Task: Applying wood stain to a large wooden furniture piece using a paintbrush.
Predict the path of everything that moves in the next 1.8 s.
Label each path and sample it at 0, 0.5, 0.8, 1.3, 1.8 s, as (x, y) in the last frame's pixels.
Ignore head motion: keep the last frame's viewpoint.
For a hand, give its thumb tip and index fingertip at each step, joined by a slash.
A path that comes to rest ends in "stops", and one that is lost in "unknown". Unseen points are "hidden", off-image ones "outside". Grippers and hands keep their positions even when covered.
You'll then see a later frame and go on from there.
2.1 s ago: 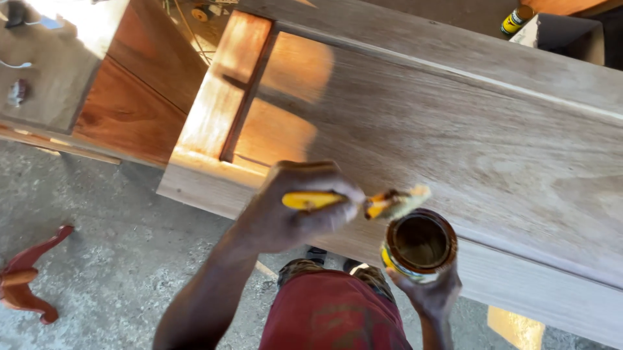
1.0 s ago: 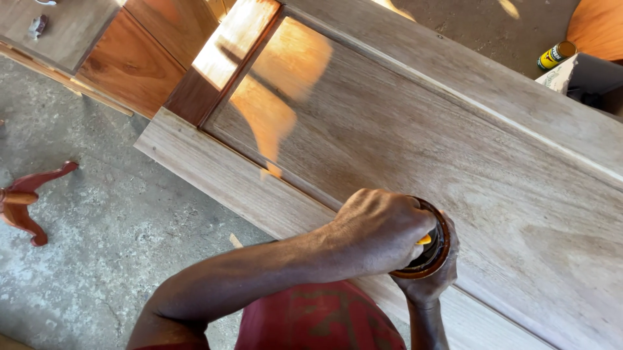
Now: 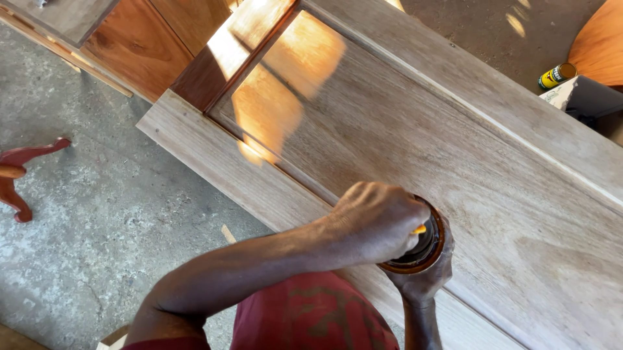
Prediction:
yellow-handled paintbrush: (420, 229) (382, 214) (378, 221) (369, 219) (388, 235)
left hand: (406, 234)/(405, 227) (388, 223)/(388, 215) (364, 214)/(370, 213) (347, 210)/(353, 206) (384, 256)/(391, 248)
right hand: (370, 251)/(439, 216) (374, 239)/(441, 216) (375, 236)/(436, 214) (375, 238)/(438, 211) (379, 249)/(441, 214)

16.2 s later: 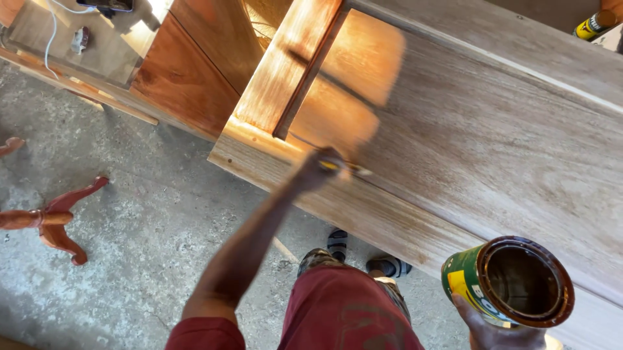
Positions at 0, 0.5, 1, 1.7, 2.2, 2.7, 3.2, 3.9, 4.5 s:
yellow-handled paintbrush: (343, 168) (341, 146) (294, 134) (444, 195) outside (610, 312) (609, 300) (592, 292) (593, 291)
open green and yellow can of wood stain: hidden hidden hidden (519, 278) (533, 284) (553, 295) (558, 294) stops
left hand: (341, 174)/(344, 169) (341, 149)/(338, 149) (307, 127)/(294, 129) (443, 198)/(445, 190) outside outside/(597, 309) (617, 313)/(594, 292) (597, 303)/(568, 285) (599, 303)/(574, 286)

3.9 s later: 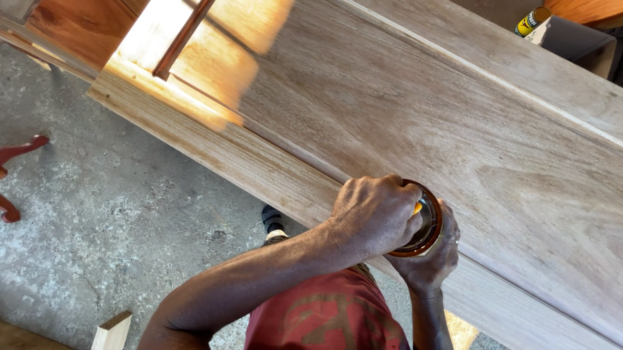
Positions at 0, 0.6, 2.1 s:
yellow-handled paintbrush: (417, 208) (416, 206) (364, 198)
open green and yellow can of wood stain: (410, 221) (411, 220) (406, 208)
left hand: (418, 217)/(401, 204) (418, 215)/(404, 203) (337, 183)/(345, 184)
right hand: (376, 231)/(443, 205) (375, 232)/(442, 205) (369, 225)/(433, 193)

